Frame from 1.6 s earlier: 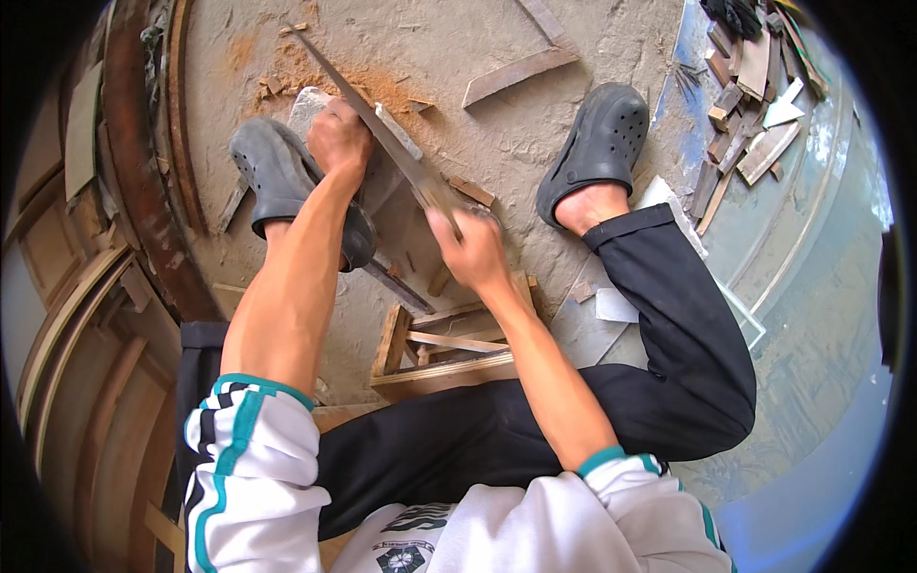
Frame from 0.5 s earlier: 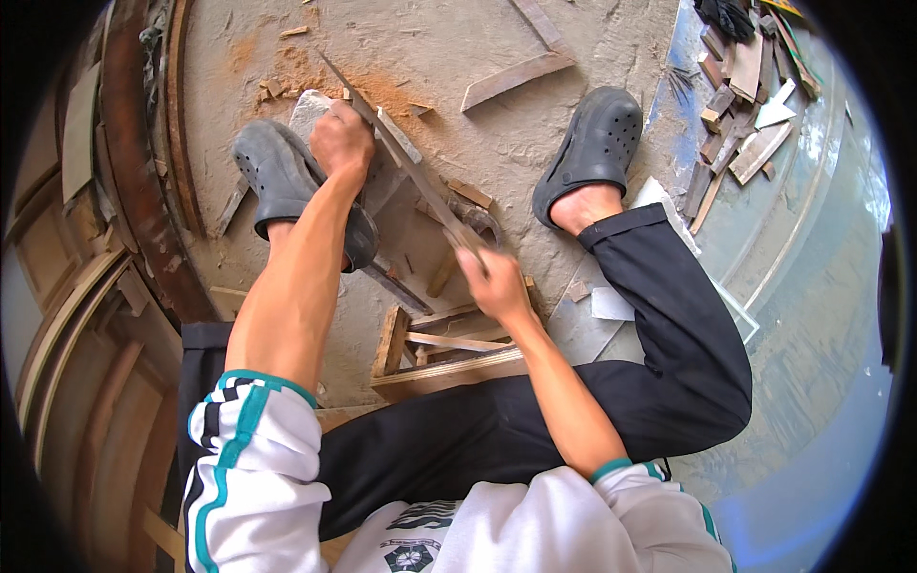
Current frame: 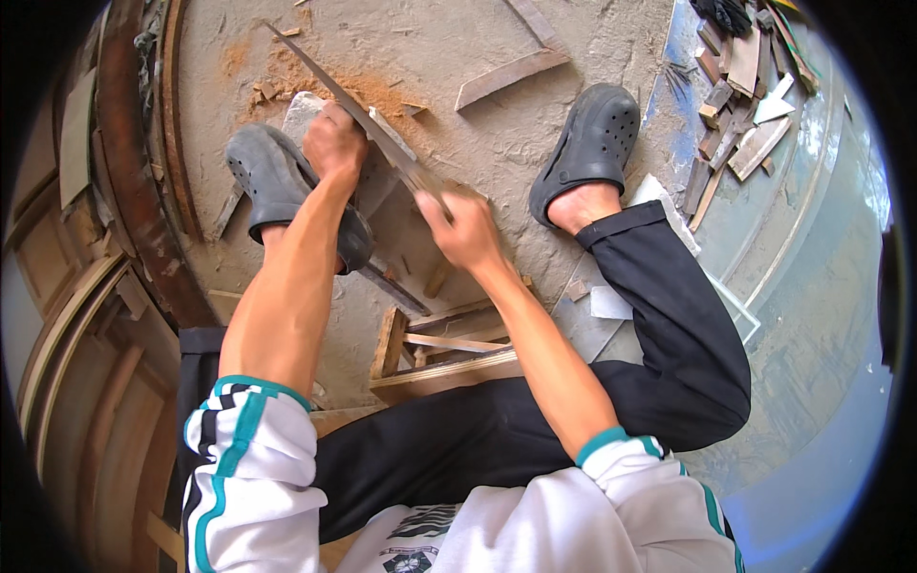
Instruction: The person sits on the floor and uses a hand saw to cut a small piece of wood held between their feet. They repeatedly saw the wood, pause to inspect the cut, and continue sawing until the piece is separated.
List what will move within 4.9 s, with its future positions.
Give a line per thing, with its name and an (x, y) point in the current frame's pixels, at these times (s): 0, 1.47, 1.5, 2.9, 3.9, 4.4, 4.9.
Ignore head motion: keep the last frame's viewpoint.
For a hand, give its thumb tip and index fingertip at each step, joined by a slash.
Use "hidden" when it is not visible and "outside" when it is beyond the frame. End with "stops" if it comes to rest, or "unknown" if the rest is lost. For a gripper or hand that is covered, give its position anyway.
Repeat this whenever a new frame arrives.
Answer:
hand saw with wooden handle: (372, 127) (360, 120) (354, 112) (484, 110) (524, 281) (492, 241) (408, 113)
left hand: (337, 100)/(340, 120) (341, 108)/(337, 123) (341, 107)/(340, 121) (343, 89)/(347, 106) (366, 135)/(350, 109) (352, 85)/(352, 96) (339, 86)/(351, 111)
right hand: (431, 212)/(440, 222) (414, 200)/(424, 211) (406, 188)/(419, 201) (505, 194)/(495, 230) (539, 361)/(532, 369) (523, 339)/(515, 353) (449, 204)/(448, 227)

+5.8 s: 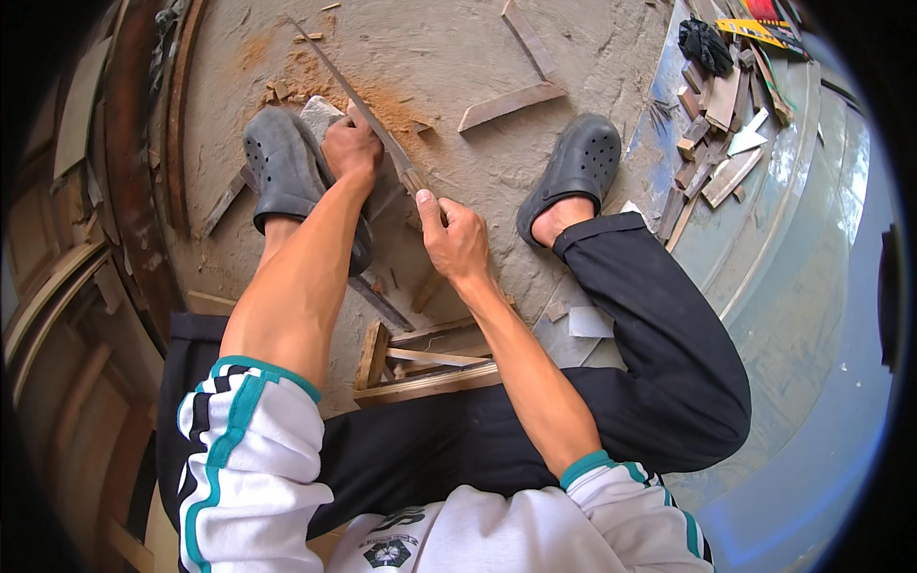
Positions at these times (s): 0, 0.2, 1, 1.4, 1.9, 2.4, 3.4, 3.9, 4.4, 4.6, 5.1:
hand saw with wooden handle: (372, 120) (374, 122) (379, 128) (375, 125) (372, 124) (405, 162) (400, 161) (409, 175) (381, 128) (410, 180) (392, 146)
left hand: (358, 103)/(362, 129) (358, 101)/(360, 129) (359, 102)/(359, 127) (358, 103)/(357, 126) (358, 103)/(359, 127) (356, 108)/(358, 125) (346, 111)/(349, 132) (357, 122)/(349, 133) stops
right hand: (423, 192)/(436, 227) (424, 191)/(443, 229) (423, 194)/(446, 232) (422, 192)/(445, 231) (417, 193)/(439, 232) (448, 230)/(463, 256) (452, 233)/(453, 243) (457, 239)/(459, 249) (432, 205)/(441, 223) (457, 236)/(456, 250) (433, 203)/(442, 226)

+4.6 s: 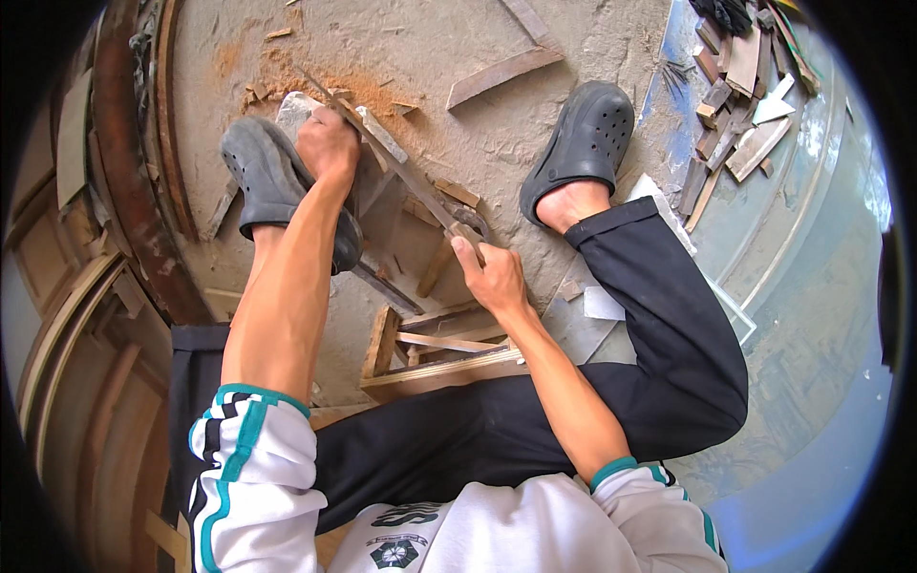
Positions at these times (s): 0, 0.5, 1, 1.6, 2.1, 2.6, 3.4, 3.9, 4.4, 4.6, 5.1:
hand saw with wooden handle: (398, 168) (376, 134) (356, 113) (386, 157) (349, 111) (383, 157) (395, 170) (371, 108) (450, 121) (473, 157) (474, 210)
left hand: (341, 113)/(332, 121) (346, 110)/(338, 120) (347, 109)/(341, 117) (337, 102)/(340, 122) (338, 101)/(342, 119) (335, 99)/(338, 119) (332, 102)/(343, 123) (326, 100)/(337, 120) (359, 90)/(353, 105) (375, 88)/(349, 95) (355, 79)/(358, 91)
right hand: (449, 224)/(454, 236) (422, 191)/(438, 212) (407, 181)/(429, 205) (424, 218)/(440, 243) (405, 187)/(430, 216) (426, 222)/(445, 248) (431, 226)/(442, 245) (411, 169)/(437, 202) (491, 204)/(501, 239) (525, 262)/(534, 290) (517, 317)/(522, 340)

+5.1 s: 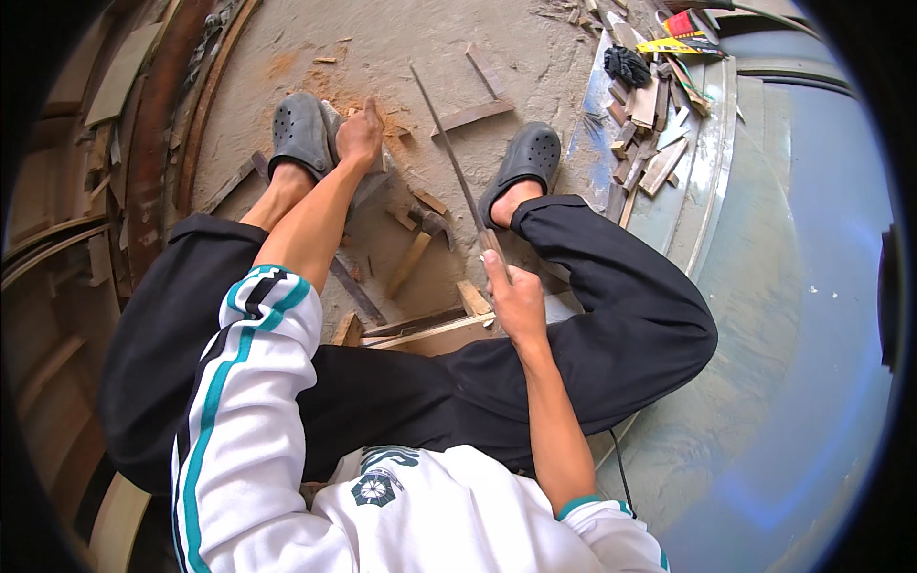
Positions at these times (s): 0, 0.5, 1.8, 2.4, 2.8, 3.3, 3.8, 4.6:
hand saw with wooden handle: (458, 175) (408, 159) (404, 112) (425, 127) (416, 125) (384, 135) (386, 135) (400, 152)
left hand: (375, 100)/(368, 116) (383, 115)/(376, 138) (365, 121)/(359, 132) (357, 110)/(362, 132) stops
right hand: (489, 254)/(491, 293) (422, 192)/(421, 231) (377, 181)/(391, 185) (431, 172)/(425, 202) (432, 170)/(430, 210) (407, 183)/(427, 227) (407, 175)/(419, 216) (432, 198)/(449, 240)

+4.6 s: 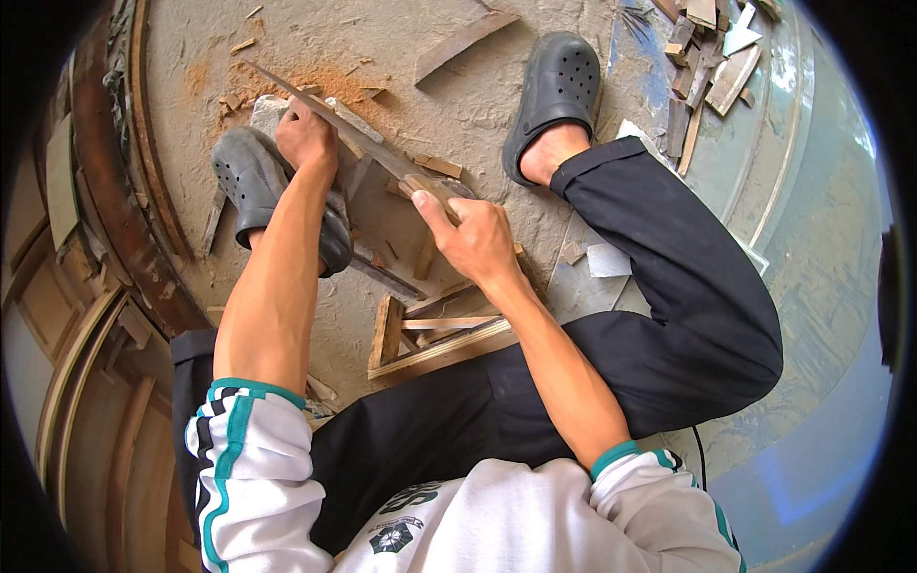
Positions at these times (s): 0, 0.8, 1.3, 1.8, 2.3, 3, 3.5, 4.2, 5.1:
hand saw with wooden handle: (361, 142) (362, 146) (348, 133) (356, 139) (339, 123) (350, 140) stops
right hand: (420, 195)/(461, 233) (411, 198)/(436, 222) (398, 187)/(416, 198) (408, 195)/(427, 216) (382, 171)/(407, 193) (390, 182)/(417, 209) (401, 191)/(407, 190) (393, 183)/(409, 197) (402, 193)/(411, 192)

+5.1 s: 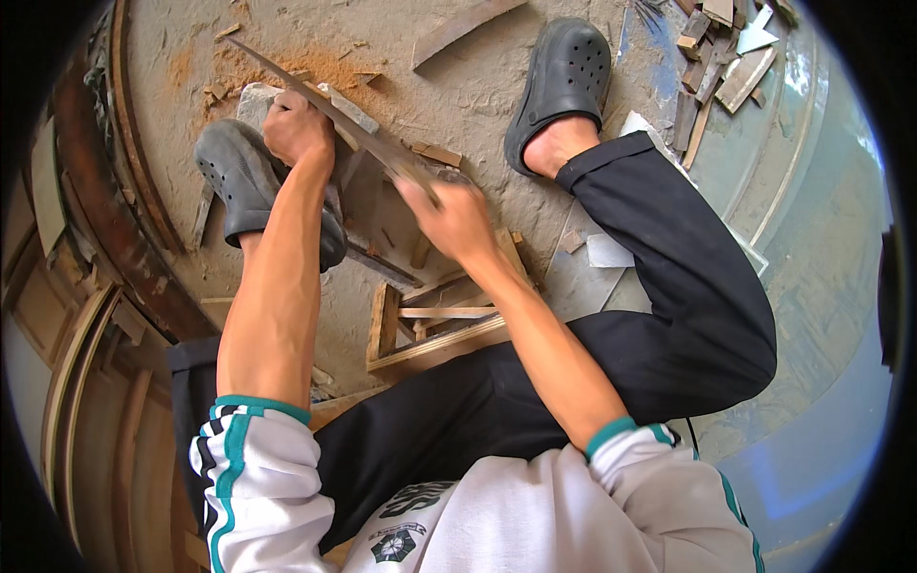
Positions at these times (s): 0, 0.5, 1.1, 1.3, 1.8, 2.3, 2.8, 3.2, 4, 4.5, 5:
hand saw with wooden handle: (344, 123) (344, 119) (356, 134) (305, 86) (345, 126) (341, 115) (318, 93) (332, 113) (373, 143) (325, 104) (321, 97)
right hand: (402, 186)/(411, 182) (393, 176)/(409, 192) (405, 189)/(421, 210) (361, 138)/(381, 144) (403, 188)/(405, 200) (386, 173)/(401, 189) (368, 145)/(389, 162) (392, 175)/(410, 190) (438, 205)/(439, 212) (376, 157)/(393, 168) (381, 156)/(399, 168)

